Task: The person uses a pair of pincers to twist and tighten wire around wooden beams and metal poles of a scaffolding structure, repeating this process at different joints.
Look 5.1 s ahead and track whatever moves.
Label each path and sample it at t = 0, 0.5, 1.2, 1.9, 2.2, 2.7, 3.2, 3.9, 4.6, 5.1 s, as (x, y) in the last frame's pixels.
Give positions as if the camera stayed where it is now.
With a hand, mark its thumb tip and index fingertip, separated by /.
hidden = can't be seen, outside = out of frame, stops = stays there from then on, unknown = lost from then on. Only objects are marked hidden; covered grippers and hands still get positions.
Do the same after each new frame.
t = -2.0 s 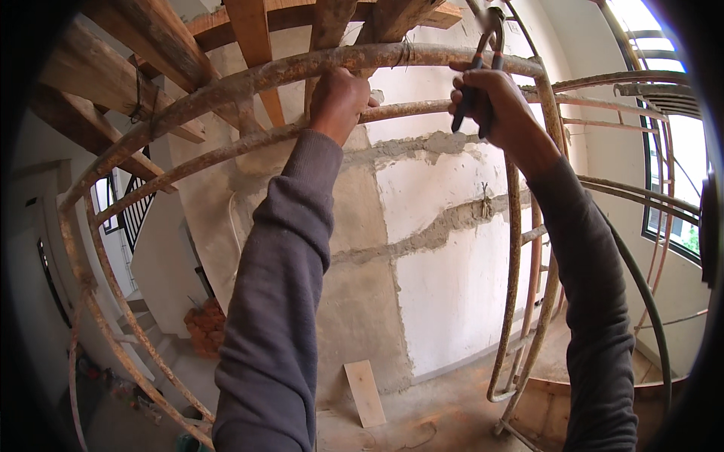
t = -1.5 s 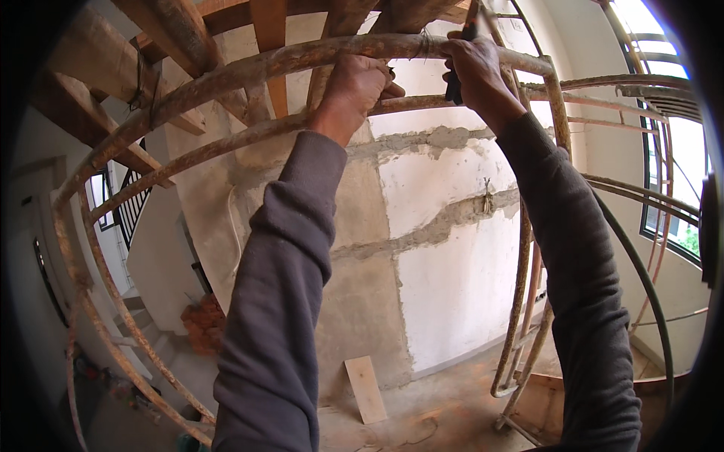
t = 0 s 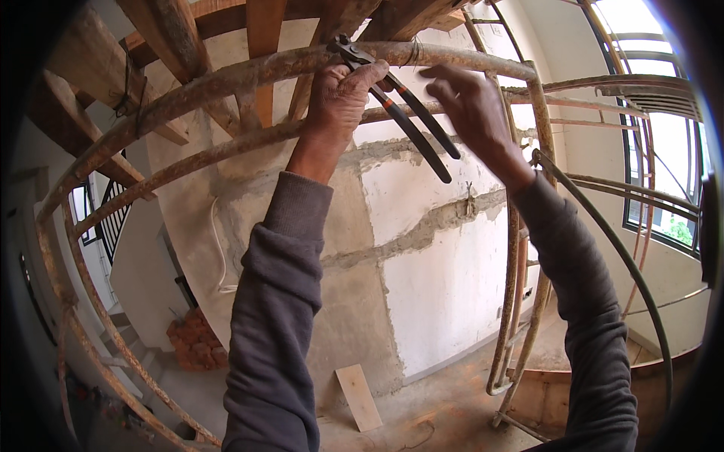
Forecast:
steel pincers with black and orange handles: (394, 98) (397, 103) (395, 104) (382, 101) (385, 99) (377, 101) (383, 102) (385, 101) (387, 101) (387, 110)
left hand: (388, 67)/(388, 76) (394, 69)/(392, 85) (395, 71)/(391, 86) (376, 66)/(378, 75) (376, 66)/(375, 76) (375, 69)/(371, 75) (382, 69)/(379, 78) (384, 68)/(380, 73) (386, 68)/(379, 75) (395, 77)/(390, 89)
right hand: (429, 84)/(426, 79) (420, 43)/(416, 37) (442, 22)/(444, 27) (434, 24)/(427, 18) (422, 22)/(419, 13) (403, 23)/(401, 12) (441, 30)/(437, 27) (439, 35)/(426, 31) (424, 25)/(412, 26) (459, 77)/(449, 64)

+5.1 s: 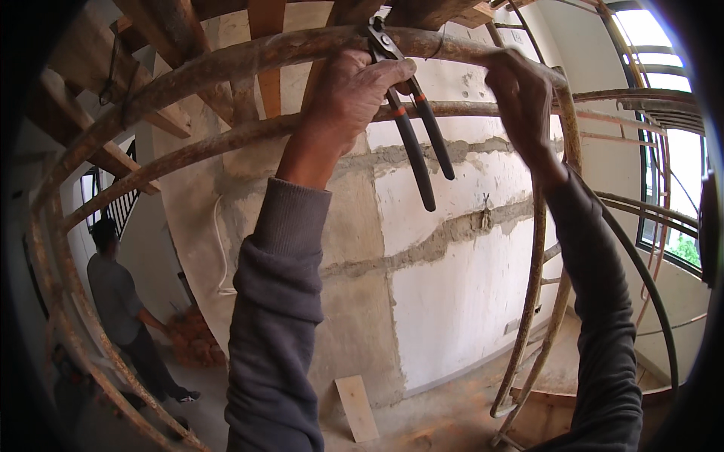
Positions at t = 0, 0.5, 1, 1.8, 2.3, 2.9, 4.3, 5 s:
steel pincers with black and orange handles: (408, 105) (452, 176) (482, 161) (503, 89) (479, 85) (484, 89) (489, 81) (479, 84)
left hand: (419, 66)/(412, 80) (467, 132)/(458, 140) (484, 156)/(471, 188) (480, 66)/(493, 93) (464, 59)/(471, 87) (469, 66)/(480, 90) (480, 40)/(488, 68) (497, 55)/(490, 68)
right hand: (492, 73)/(481, 58) (460, 225)/(438, 225) (521, 198)/(502, 195) (541, 95)/(523, 90) (521, 104)/(502, 95) (514, 109)/(492, 100) (507, 131)/(507, 120) (500, 143)/(509, 114)

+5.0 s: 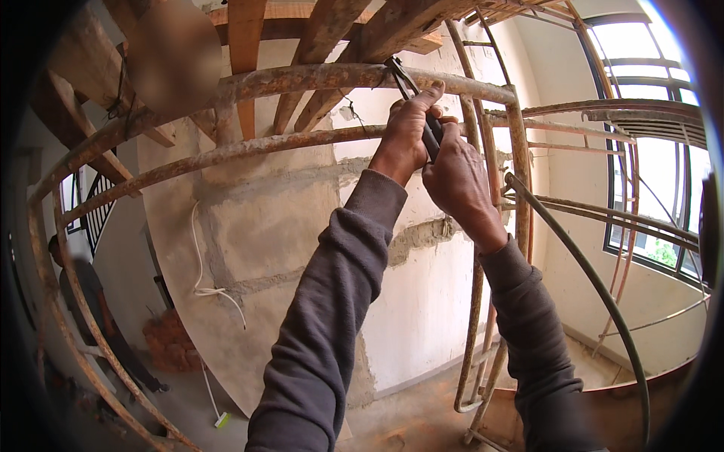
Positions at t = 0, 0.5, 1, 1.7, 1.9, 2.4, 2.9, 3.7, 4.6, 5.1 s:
steel pincers with black and orange handles: (420, 110) (422, 134) (431, 350) (310, 409) (297, 386) (297, 402) (317, 422) (345, 431) stops
thin dark tie wire: (384, 75) (378, 96) hidden hidden hidden hidden hidden hidden hidden hidden
thin dark tie wire: (120, 99) (120, 99) (120, 99) (120, 99) (120, 99) (129, 112) (124, 101) (129, 110) (125, 110) (123, 114)
left hand: (438, 83)/(432, 95) (449, 111)/(438, 132) (436, 355)/(424, 356) (290, 401)/(288, 401) (181, 332)/(180, 327) (134, 150)/(134, 134) (141, 131)/(135, 122) (122, 157)/(126, 138) (123, 140)/(122, 144) (109, 147)/(105, 153)
right hand: (435, 159)/(446, 134) (444, 187)/(443, 171) (426, 395)/(414, 387) (340, 445)/(307, 429) (324, 434)/(285, 413) (320, 447)/(285, 426) (346, 451)/(316, 446) (373, 442)/(353, 451) (405, 437)/outside (403, 441)/outside

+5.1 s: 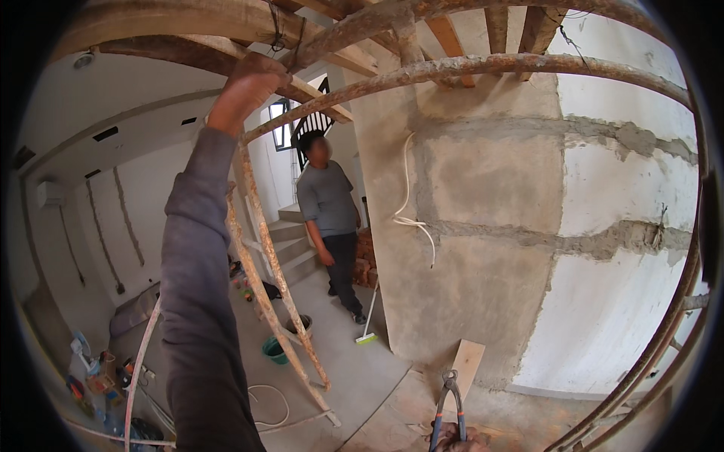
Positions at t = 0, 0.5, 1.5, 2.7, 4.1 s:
steel pincers with black and orange handles: (449, 415) (443, 374) (313, 135) (313, 119) (318, 120)
thin dark tie wire: (294, 47) (296, 45) (284, 50) (281, 49) (274, 52)
left hand: (286, 76)/(283, 82) (287, 74)/(286, 71) (295, 67)/(298, 75) (314, 111)/(319, 121) (317, 109)/(325, 120)
right hand: outside/(436, 451) (444, 421)/(425, 389) (315, 189)/(310, 171) (304, 152)/(307, 150) (308, 158)/(297, 150)

